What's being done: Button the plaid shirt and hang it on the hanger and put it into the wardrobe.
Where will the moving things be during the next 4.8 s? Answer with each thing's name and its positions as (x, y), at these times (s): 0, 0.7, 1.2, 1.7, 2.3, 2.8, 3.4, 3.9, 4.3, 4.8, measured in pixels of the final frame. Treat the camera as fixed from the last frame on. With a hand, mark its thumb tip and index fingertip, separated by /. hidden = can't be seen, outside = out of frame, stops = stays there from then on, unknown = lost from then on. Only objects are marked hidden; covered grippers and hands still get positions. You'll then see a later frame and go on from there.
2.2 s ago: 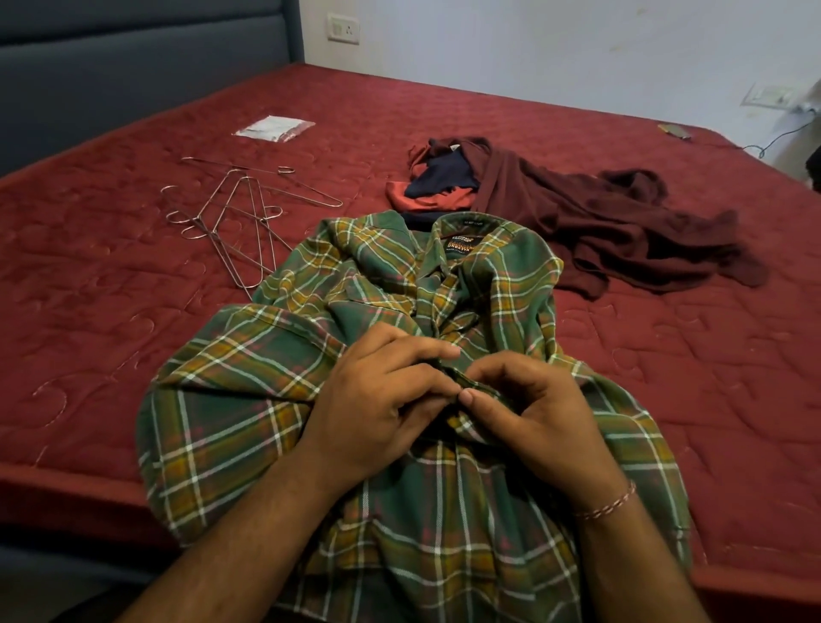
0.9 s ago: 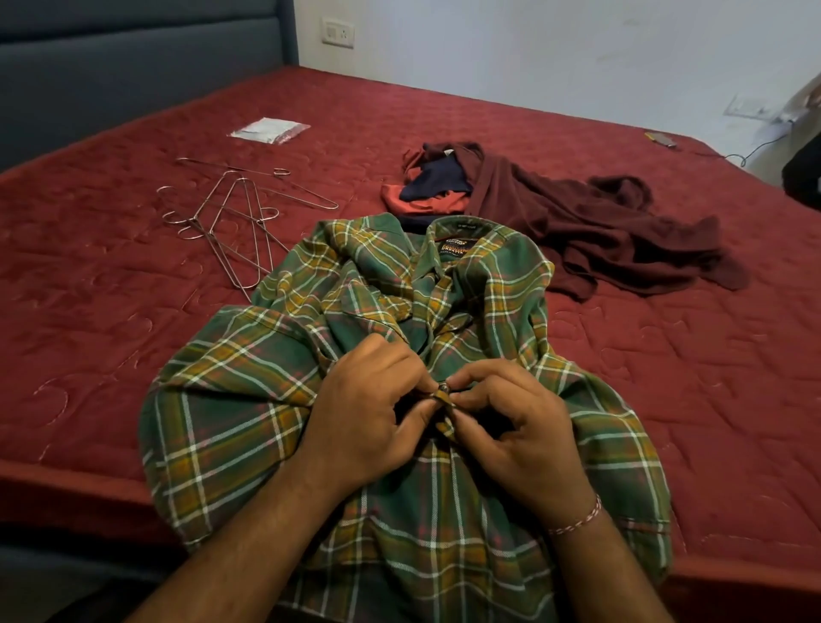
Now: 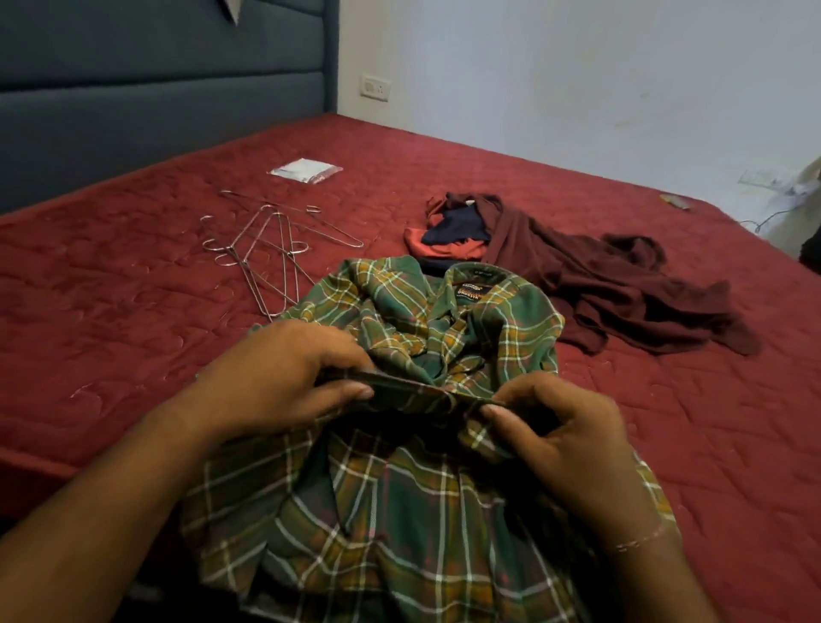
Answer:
green plaid shirt: (423, 417) (444, 368) (426, 389) (423, 402) (433, 407) (434, 406) (418, 407) (453, 410) (474, 425) (454, 442)
left hand: (368, 389)/(376, 382) (368, 228)/(376, 219) (457, 354)/(457, 350) (465, 373)/(466, 365) (445, 404)/(448, 393) (439, 406)/(424, 403) (329, 285)/(346, 261) (434, 322)/(436, 314) (472, 352)/(471, 344) (465, 384)/(463, 368)
right hand: (488, 409)/(496, 405) (529, 306)/(533, 328) (491, 387)/(491, 371) (489, 389)/(488, 367) (463, 408)/(462, 390) (452, 404)/(456, 400) (516, 350)/(520, 355) (527, 334)/(526, 349) (529, 363)/(513, 359) (490, 392)/(481, 374)

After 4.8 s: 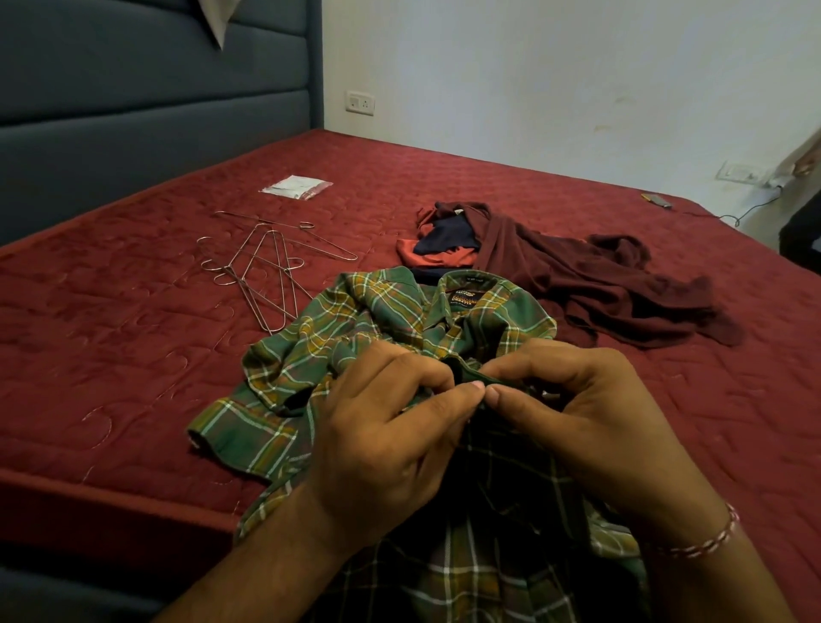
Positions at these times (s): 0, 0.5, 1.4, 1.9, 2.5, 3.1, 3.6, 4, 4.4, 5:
green plaid shirt: (455, 443) (427, 449) (416, 449) (427, 437) (406, 431) (407, 421) (407, 414) (431, 425) (412, 410) (402, 417)
wire hanger: (280, 280) (280, 280) (280, 280) (280, 280) (260, 273) (244, 268) (347, 145) (459, 186) (382, 287) (402, 315)
left hand: (463, 388)/(460, 374) (462, 404)/(449, 381) (402, 402)/(395, 403) (449, 381)/(452, 328) (304, 285)/(302, 273) (297, 289)/(297, 287) (345, 191)/(335, 163) (436, 257)/(436, 234) (301, 256)/(248, 230) (311, 318)/(321, 282)
right hand: (486, 395)/(478, 378) (479, 412)/(466, 393) (482, 422)/(484, 416) (474, 382)/(472, 363) (465, 351)/(482, 335) (463, 347)/(491, 317) (468, 339)/(494, 308) (464, 310)/(454, 301) (487, 336)/(471, 337) (512, 337)/(498, 326)

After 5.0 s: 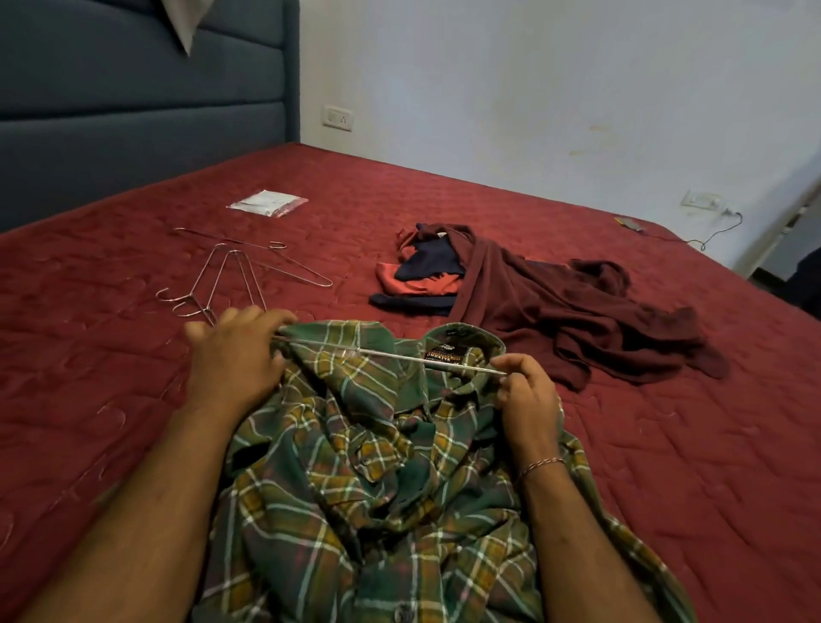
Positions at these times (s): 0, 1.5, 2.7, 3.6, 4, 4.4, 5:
green plaid shirt: (385, 475) (428, 459) (412, 460) (429, 449) (418, 450) stops
wire hanger: (385, 356) (474, 336) (461, 345) (449, 339) stops
left hand: (280, 358)/(292, 316) (437, 357)/(428, 321) (368, 328)/(377, 332) (444, 340)/(442, 312) (431, 367)/(433, 360) (446, 356)/(441, 356) (451, 357)/(445, 351)
right hand: (508, 381)/(491, 367) (515, 330)/(510, 340) (525, 349)/(517, 356) (514, 335)/(526, 357) (484, 364)/(480, 370) (469, 357)/(475, 355) (461, 360)/(462, 353)

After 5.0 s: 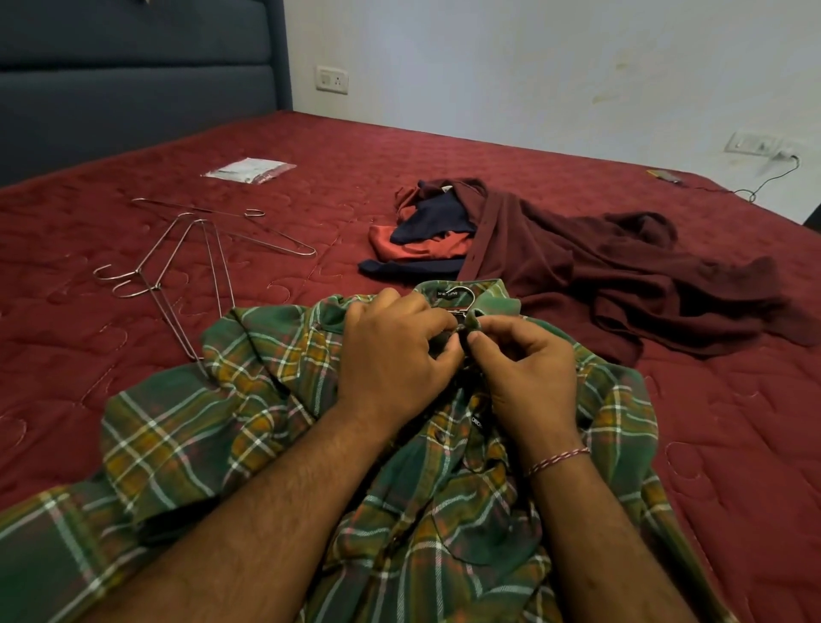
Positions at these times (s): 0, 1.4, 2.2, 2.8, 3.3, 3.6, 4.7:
green plaid shirt: (423, 462) (417, 461) (424, 465) (426, 458) (467, 375) hidden hidden
wire hanger: (457, 307) (457, 307) (457, 307) (455, 321) (512, 115) hidden hidden
left hand: (459, 332)/(451, 325) (447, 331)/(458, 353) (456, 340)/(459, 346) (433, 317)/(403, 272) (462, 135)/(469, 99) unknown
right hand: (472, 335)/(473, 326) (457, 342)/(465, 341) (520, 301)/(527, 305) (481, 326)/(484, 302) (534, 152)/(547, 143) unknown

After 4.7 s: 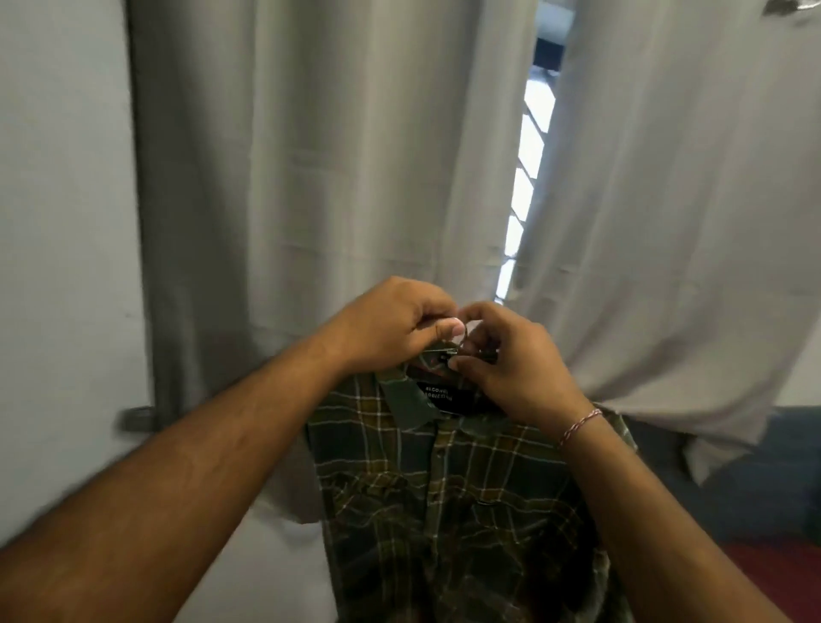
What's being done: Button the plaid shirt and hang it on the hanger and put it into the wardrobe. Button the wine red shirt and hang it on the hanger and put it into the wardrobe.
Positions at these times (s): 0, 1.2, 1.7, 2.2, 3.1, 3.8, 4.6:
green plaid shirt: (455, 507) outside outside outside outside hidden hidden
wire hanger: (459, 351) outside hidden hidden hidden hidden hidden
right hand: (450, 364)/(452, 328) outside outside outside unknown

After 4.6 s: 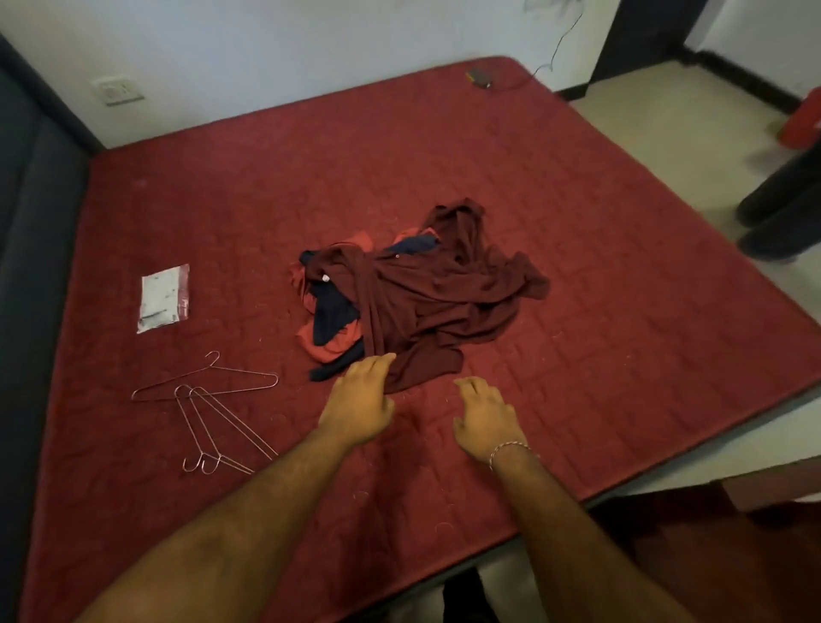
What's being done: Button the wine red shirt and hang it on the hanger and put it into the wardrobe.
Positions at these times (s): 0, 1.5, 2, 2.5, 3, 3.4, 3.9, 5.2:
wine red shirt: (430, 295) (418, 296) (365, 364) (327, 383) (303, 390) (312, 376) (351, 356) (322, 351)
left hand: (382, 402)/(390, 356) (388, 359)/(401, 329) (246, 384)/(303, 397) (237, 372)/(241, 340) (174, 354)/(159, 345) (233, 331)/(231, 304) (287, 283)/(280, 248) (73, 323)/(83, 321)
right hand: (456, 421)/(456, 383) (427, 317)/(421, 331) (319, 325)/(308, 334) (303, 343)/(284, 275) (254, 295)/(224, 274) (217, 252)/(206, 214) (241, 164)/(197, 106) (405, 199)/(425, 206)

